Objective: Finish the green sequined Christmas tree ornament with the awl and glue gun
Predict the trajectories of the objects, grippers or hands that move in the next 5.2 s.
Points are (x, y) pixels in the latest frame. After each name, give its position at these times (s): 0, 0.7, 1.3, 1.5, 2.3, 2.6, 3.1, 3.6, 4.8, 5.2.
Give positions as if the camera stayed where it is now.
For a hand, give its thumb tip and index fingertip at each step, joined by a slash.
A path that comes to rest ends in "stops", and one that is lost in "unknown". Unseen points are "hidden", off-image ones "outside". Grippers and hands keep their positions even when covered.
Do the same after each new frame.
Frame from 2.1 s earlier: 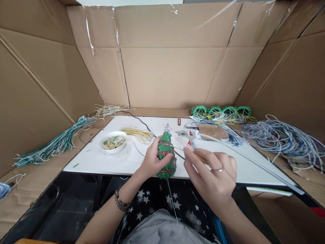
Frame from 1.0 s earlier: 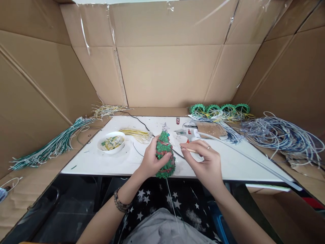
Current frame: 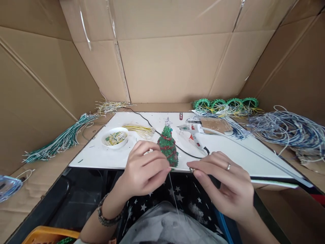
wooden-handled awl: (200, 172) (246, 164) (230, 157) (230, 174) (198, 154) (197, 153) (199, 147) (198, 141) (197, 140) (193, 141)
left hand: (167, 167)/(170, 170) (147, 181)/(148, 186) (77, 146)/(96, 136) unknown
right hand: (195, 170)/(189, 167) (239, 161)/(231, 164) (226, 193)/(217, 148) (228, 166)/(203, 161) (199, 148)/(175, 149) (193, 146)/(174, 151) (200, 141)/(176, 149) (201, 128)/(177, 145) (201, 128)/(178, 146) (199, 126)/(181, 143)

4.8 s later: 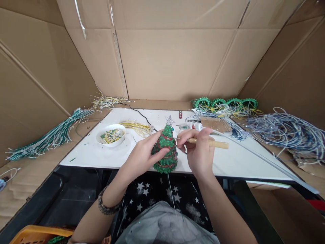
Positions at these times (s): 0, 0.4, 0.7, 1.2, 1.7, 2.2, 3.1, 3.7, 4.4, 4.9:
wooden-handled awl: (202, 142) (196, 142) (196, 157) (194, 145) (186, 148) (197, 147) (197, 146) (191, 158) (197, 145) (190, 147)
right hand: (207, 129)/(180, 147) (203, 127)/(182, 144) (188, 145)/(182, 145) (211, 139)/(186, 143) (185, 150)/(184, 148) (199, 151)/(192, 149) (195, 146)/(189, 146) (188, 157)/(183, 154) (202, 153)/(186, 150) (192, 147)/(192, 160)

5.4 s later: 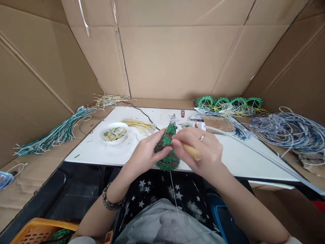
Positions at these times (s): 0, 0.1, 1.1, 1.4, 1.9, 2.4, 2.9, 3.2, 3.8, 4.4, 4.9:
wooden-handled awl: (187, 147) (177, 158) (209, 154) (208, 145) (201, 137) (205, 151) (207, 152) (207, 150) (206, 142) (203, 137) (196, 134)
right hand: (172, 140)/(173, 146) (165, 144)/(168, 154) (196, 146)/(187, 142) (200, 136)/(189, 139) (199, 127)/(189, 136) (198, 142)/(190, 142) (193, 142)/(187, 141) (195, 141)/(187, 140) (197, 133)/(187, 139) (199, 125)/(188, 135) (195, 122)/(185, 134)

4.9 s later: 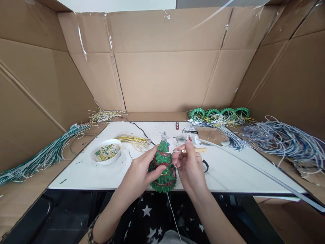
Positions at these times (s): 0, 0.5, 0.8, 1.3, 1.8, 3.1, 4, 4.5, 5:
wooden-handled awl: (189, 151) (194, 153) (196, 172) (192, 153) (200, 164) (196, 172) (192, 164) (190, 162) (196, 175)
right hand: (186, 139)/(179, 150) (190, 142)/(181, 152) (184, 158)/(176, 162) (188, 141)/(180, 151) (191, 151)/(182, 158) (188, 159)/(180, 161) (188, 153)/(179, 158) (188, 151)/(180, 156) (184, 161)/(177, 162)

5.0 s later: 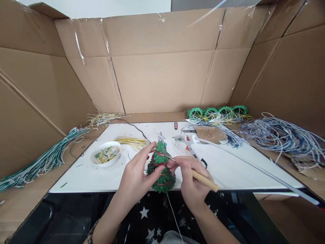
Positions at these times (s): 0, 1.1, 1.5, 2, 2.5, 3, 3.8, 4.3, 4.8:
wooden-handled awl: (193, 174) (192, 165) (190, 161) (190, 162) (191, 167) (199, 174) (191, 171) (191, 166) (188, 163)
left hand: (160, 166)/(156, 144) (159, 163)/(163, 156) (160, 163)/(163, 156) (159, 162)/(162, 155) (156, 164)/(159, 154) (153, 173)/(160, 175) (155, 156)/(160, 154) (154, 156)/(161, 155) (152, 155)/(158, 155)
right hand: (181, 161)/(174, 162) (187, 153)/(176, 159) (185, 149)/(177, 157) (187, 151)/(176, 157) (188, 155)/(178, 162) (194, 162)/(184, 172) (178, 159)/(170, 162) (186, 153)/(175, 158) (184, 152)/(174, 156)

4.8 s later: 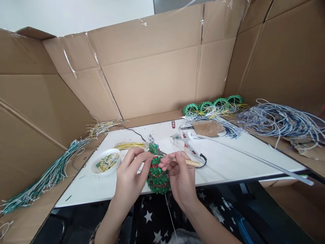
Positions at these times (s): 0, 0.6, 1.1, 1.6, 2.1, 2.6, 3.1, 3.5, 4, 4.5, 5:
wooden-handled awl: (183, 161) (184, 170) (183, 162) (181, 162) (181, 161) (183, 165) (184, 164) (182, 164) (187, 181) (194, 189) (175, 184)
left hand: (148, 159)/(153, 158) (150, 158)/(155, 157) (148, 158)/(154, 158) (148, 159)/(151, 159) (150, 158)/(153, 157) (151, 158)/(154, 156) (150, 153)/(152, 156) (147, 155)/(151, 156) (143, 173)/(148, 171) (131, 167)/(129, 175) (148, 165)/(147, 151)
right hand: (177, 151)/(169, 157) (171, 159)/(164, 164) (176, 151)/(168, 158) (175, 153)/(168, 157) (175, 153)/(169, 157) (175, 155)/(168, 159) (175, 154)/(169, 159) (176, 159)/(169, 160) (182, 178)/(171, 181) (183, 178)/(172, 178) (165, 174)/(155, 174)

